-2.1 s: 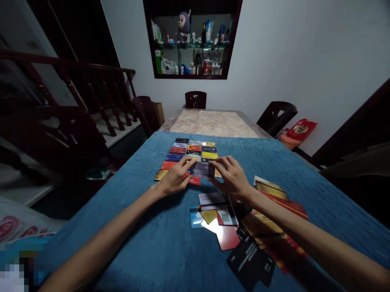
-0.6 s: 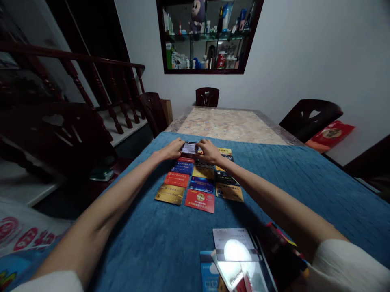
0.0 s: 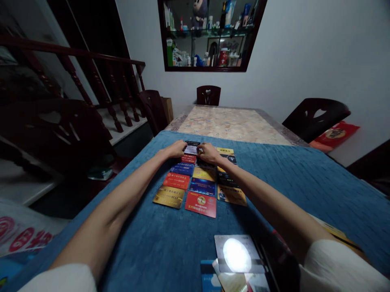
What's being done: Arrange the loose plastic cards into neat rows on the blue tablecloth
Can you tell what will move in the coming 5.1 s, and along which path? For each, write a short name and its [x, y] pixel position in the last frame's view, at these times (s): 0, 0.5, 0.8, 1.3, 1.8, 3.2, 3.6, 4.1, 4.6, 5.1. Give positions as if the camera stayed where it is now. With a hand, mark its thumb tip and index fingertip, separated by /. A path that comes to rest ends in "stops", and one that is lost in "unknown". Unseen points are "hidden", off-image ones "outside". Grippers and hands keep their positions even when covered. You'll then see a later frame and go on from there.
left hand: [183, 154]/[186, 152] [183, 154]/[186, 153] [182, 153]/[184, 154] [182, 151]/[185, 151] [182, 150]/[186, 149] [226, 228]/[232, 229] [238, 265]/[238, 247] [238, 271]/[240, 250] [236, 265]/[240, 255] [236, 268]/[239, 255]
right hand: [198, 154]/[197, 151] [198, 154]/[196, 153] [198, 154]/[196, 153] [199, 154]/[196, 153] [206, 158]/[202, 158] [269, 242]/[261, 241] [262, 277]/[248, 250] [258, 275]/[247, 253] [259, 271]/[249, 254] [257, 276]/[247, 253]

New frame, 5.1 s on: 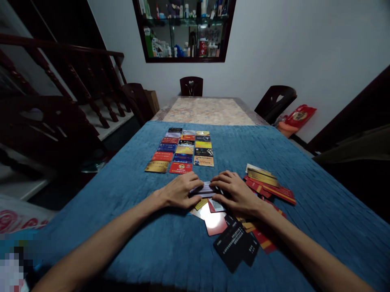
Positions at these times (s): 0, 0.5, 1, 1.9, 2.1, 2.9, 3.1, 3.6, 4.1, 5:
lavender plastic card: [205, 189] [206, 187] [206, 184] [204, 174] [204, 172] [201, 170] [202, 170] [200, 169] [197, 164] [176, 142]
left hand: [200, 196]/[204, 191] [200, 191]/[202, 190] [199, 183]/[201, 183] [192, 177]/[200, 173] [192, 176]/[199, 171] [189, 170]/[196, 164] [189, 170]/[196, 164] [188, 170]/[192, 162] [184, 168]/[191, 153] [168, 147]/[173, 137]
right hand: [212, 197]/[208, 189] [212, 191]/[207, 186] [213, 181]/[210, 181] [215, 174]/[209, 171] [215, 174]/[208, 170] [212, 176]/[208, 166] [212, 176]/[208, 166] [210, 174]/[205, 163] [205, 169]/[202, 157] [185, 148]/[181, 138]

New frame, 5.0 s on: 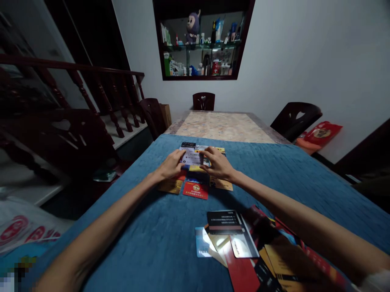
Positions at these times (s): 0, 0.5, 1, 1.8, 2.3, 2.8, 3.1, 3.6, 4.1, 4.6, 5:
lavender plastic card: [192, 158] [187, 149] stops
left hand: [183, 164]/[189, 153] [180, 152]/[183, 148] [180, 153]/[182, 150] [181, 153]/[182, 152] [180, 151]/[183, 151] [179, 151]/[183, 151] [179, 151]/[182, 150] [178, 149]/[180, 151] [189, 160]/[191, 162] [203, 179]/[206, 182] [209, 199]/[214, 202]
right hand: [201, 166]/[198, 154] [195, 153]/[193, 148] [194, 153]/[193, 149] [194, 153]/[193, 152] [194, 153]/[193, 153] [194, 153]/[194, 154] [195, 153]/[193, 154] [198, 155]/[195, 155] [204, 163]/[203, 166] [223, 183]/[222, 186] [234, 207]/[231, 209]

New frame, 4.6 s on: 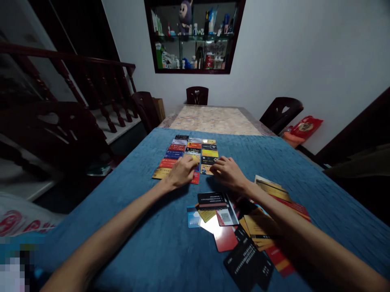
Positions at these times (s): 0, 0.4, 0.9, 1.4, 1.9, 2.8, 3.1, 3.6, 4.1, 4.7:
black card with white lettering: [212, 201] [212, 201] [213, 199] [212, 200] [213, 200] [213, 193] [211, 191] [211, 188] [211, 186] [211, 183]
left hand: [194, 167]/[197, 169] [199, 183]/[203, 186] [207, 201]/[208, 198] [208, 212]/[210, 200] [207, 209]/[210, 201] [201, 192]/[207, 193] [198, 191]/[208, 189] [197, 189]/[208, 183] [198, 185]/[206, 179] [197, 185]/[205, 176]
right hand: [212, 170]/[211, 173] [220, 189]/[217, 190] [220, 201]/[217, 196] [220, 208]/[215, 201] [219, 206]/[217, 202] [227, 191]/[217, 182] [225, 190]/[216, 179] [225, 188]/[215, 183] [221, 191]/[215, 179] [221, 189]/[215, 175]

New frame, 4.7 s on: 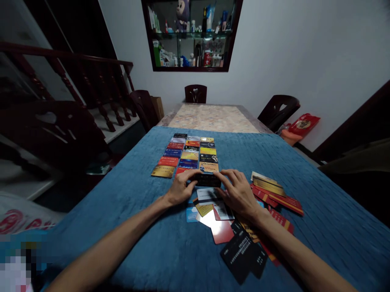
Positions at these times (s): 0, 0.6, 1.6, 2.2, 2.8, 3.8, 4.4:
black card with white lettering: [208, 180] [208, 177] [192, 149] [183, 133] [181, 133] stops
left hand: [195, 182]/[203, 173] [196, 181]/[204, 169] [181, 157]/[190, 144] [174, 139]/[181, 131] [174, 136]/[178, 132] [174, 138]/[180, 135] [174, 138]/[179, 136]
right hand: [218, 185]/[212, 172] [218, 183]/[213, 169] [200, 158]/[195, 145] [191, 139]/[188, 132] [188, 137]/[184, 132] [189, 138]/[185, 136] [188, 138]/[184, 137]

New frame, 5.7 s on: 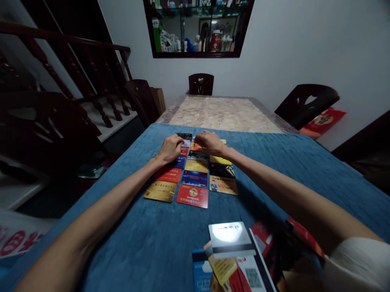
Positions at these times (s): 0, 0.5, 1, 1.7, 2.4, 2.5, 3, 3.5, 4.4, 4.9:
gold card with black stripe: hidden outside outside outside outside [313, 287] [290, 258] [285, 249] [283, 226] [281, 224]
left hand: [180, 143]/[185, 145] [200, 167]/[207, 169] [235, 206]/[243, 209] [274, 265]/[272, 258] outside/[299, 287] outside/[292, 278] [279, 273]/[271, 255] [272, 258]/[266, 247] [260, 221]/[269, 223] [258, 224]/[270, 221]
right hand: [197, 143]/[195, 144] [215, 166]/[212, 168] [254, 200]/[248, 202] [292, 250]/[292, 253] [294, 244]/[285, 243] [294, 243]/[285, 242] [305, 272]/[289, 245] [303, 267]/[292, 252] [299, 227]/[282, 215] [295, 225]/[281, 210]

